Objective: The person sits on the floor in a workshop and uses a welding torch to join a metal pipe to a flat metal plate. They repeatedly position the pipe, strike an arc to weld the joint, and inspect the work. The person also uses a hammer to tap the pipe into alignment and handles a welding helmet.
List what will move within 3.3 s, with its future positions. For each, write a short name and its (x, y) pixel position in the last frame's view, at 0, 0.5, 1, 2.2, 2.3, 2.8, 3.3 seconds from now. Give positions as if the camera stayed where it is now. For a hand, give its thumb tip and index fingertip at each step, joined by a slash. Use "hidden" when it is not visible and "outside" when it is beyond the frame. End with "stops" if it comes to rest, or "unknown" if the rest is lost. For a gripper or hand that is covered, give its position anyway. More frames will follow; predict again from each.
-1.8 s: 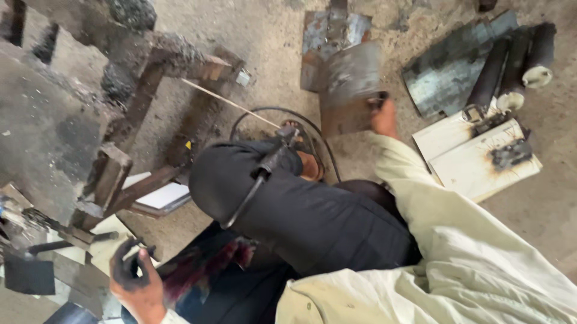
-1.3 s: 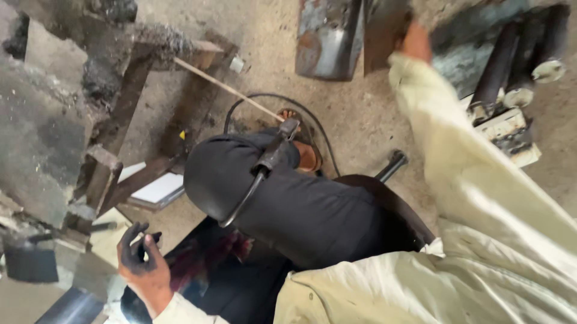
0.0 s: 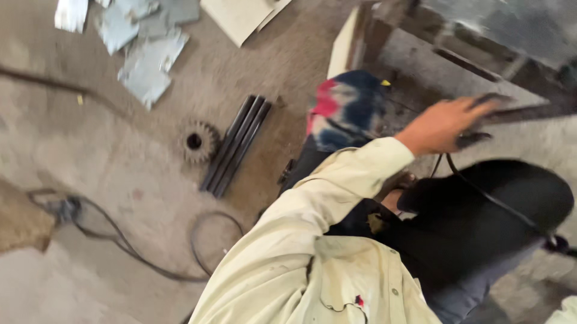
rusty curved metal plate: hidden outside outside (405, 3) stops
dark steel pipe: (243, 149) (243, 149) (243, 149) (243, 149) (243, 149) (254, 154) (258, 128)
left hand: (479, 142)/(497, 98) (411, 97)/(402, 56) (382, 47)/(358, 29) (312, 40)/(273, 1) (258, 55)/(225, 29) (271, 143)/(253, 136) (270, 131)/(252, 124)
right hand: (528, 143)/(526, 141) outside (437, 42)/(443, 42) (384, 115)/(386, 110) (384, 123)/(385, 117) (366, 142)/(368, 134) (367, 144)/(369, 137)

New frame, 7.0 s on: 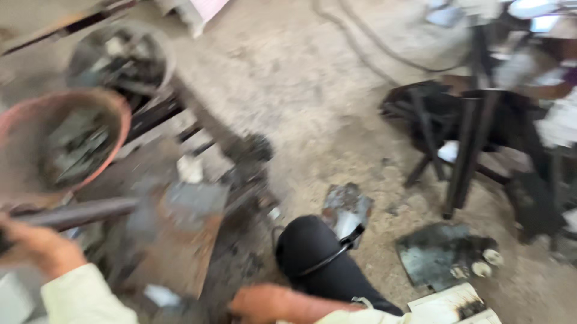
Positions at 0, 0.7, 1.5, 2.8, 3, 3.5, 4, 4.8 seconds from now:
dark steel pipe: hidden (145, 259) (129, 250) (112, 244) (114, 245) (113, 241) (111, 236) (114, 244)
right hand: outside/(243, 316) (224, 272)/(217, 259) (220, 268)/(208, 250) (187, 168)/(180, 146) (186, 166)/(182, 149) stops

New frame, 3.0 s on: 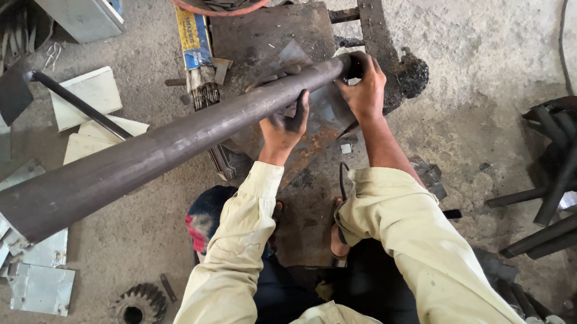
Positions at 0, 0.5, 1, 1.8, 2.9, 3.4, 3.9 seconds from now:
dark steel pipe: (234, 114) (235, 110) (235, 103) (234, 113) (231, 110) (230, 109) (226, 105)
welding electrode holder with rod: (452, 214) (452, 214) (452, 214) (452, 214) (452, 214) (477, 215) (506, 195)
right hand: (337, 76)/(351, 54) (337, 76)/(348, 52) (338, 71)/(355, 51) (340, 71)/(351, 54) (458, 223)/(420, 236) (477, 213)/(474, 207) (428, 172)/(496, 164)

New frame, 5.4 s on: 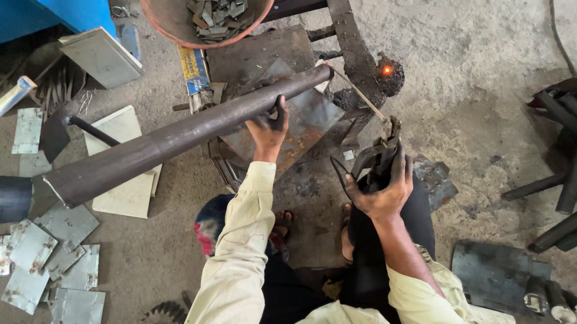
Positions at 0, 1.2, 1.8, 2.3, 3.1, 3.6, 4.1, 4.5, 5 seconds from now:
dark steel pipe: (225, 117) (226, 114) (222, 114) (222, 114) (220, 113) (221, 111) (222, 106) (221, 109) (214, 108)
welding electrode holder with rod: (386, 153) (385, 154) (379, 155) (383, 152) (373, 149) (397, 158) (382, 166) (380, 165) (384, 178)
left hand: (284, 98)/(267, 87) (285, 97)/(273, 99) (286, 93)/(273, 84) (284, 95)/(274, 98) (284, 95)/(273, 91) (282, 94)/(266, 91) (282, 90)/(272, 98) (283, 90)/(270, 90) (281, 94)/(258, 89)
right hand: (349, 173)/(400, 143) (347, 174)/(394, 145) (346, 177)/(388, 147) (344, 174)/(392, 146) (342, 170)/(372, 143) (349, 174)/(406, 149) (349, 182)/(391, 156) (349, 181)/(389, 155) (353, 188)/(393, 165)

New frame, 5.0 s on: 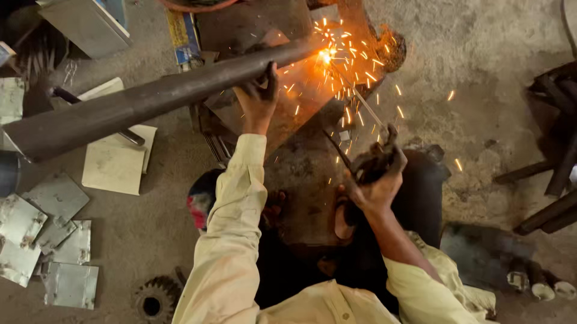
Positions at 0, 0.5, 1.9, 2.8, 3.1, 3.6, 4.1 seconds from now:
rusty curved metal plate: (290, 97) (290, 97) (290, 97) (290, 97) (290, 97) (297, 93) (204, 8)
dark steel pipe: (207, 81) (207, 84) (202, 84) (201, 84) (206, 83) (200, 96) outside
welding electrode holder with rod: (380, 157) (380, 153) (376, 145) (386, 152) (412, 153) (403, 150) (398, 148)
left hand: (278, 68)/(254, 62) (279, 67)/(265, 65) (276, 66)/(259, 55) (276, 68)/(260, 66) (274, 67)/(259, 73) (251, 63)/(224, 73) (285, 24)/outside
right hand: (348, 168)/(391, 145) (344, 168)/(381, 146) (342, 160)/(376, 136) (345, 162)/(373, 145) (368, 161)/(424, 145) (362, 161)/(417, 145) (362, 161)/(408, 143)

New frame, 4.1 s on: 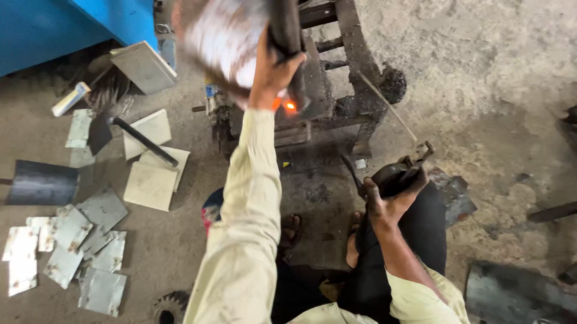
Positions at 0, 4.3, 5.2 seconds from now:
rusty curved metal plate: (225, 43) (324, 61) (329, 218)
dark steel pipe: (286, 27) (282, 50) (339, 142)
welding electrode holder with rod: (406, 169) (516, 202) (498, 253)
left hand: (303, 54)/(279, 20) (287, 51)/(273, 33) (321, 180)/(311, 151)
right hand: (369, 179)/(417, 165) (555, 219)/(512, 193) (397, 172)/(371, 183)

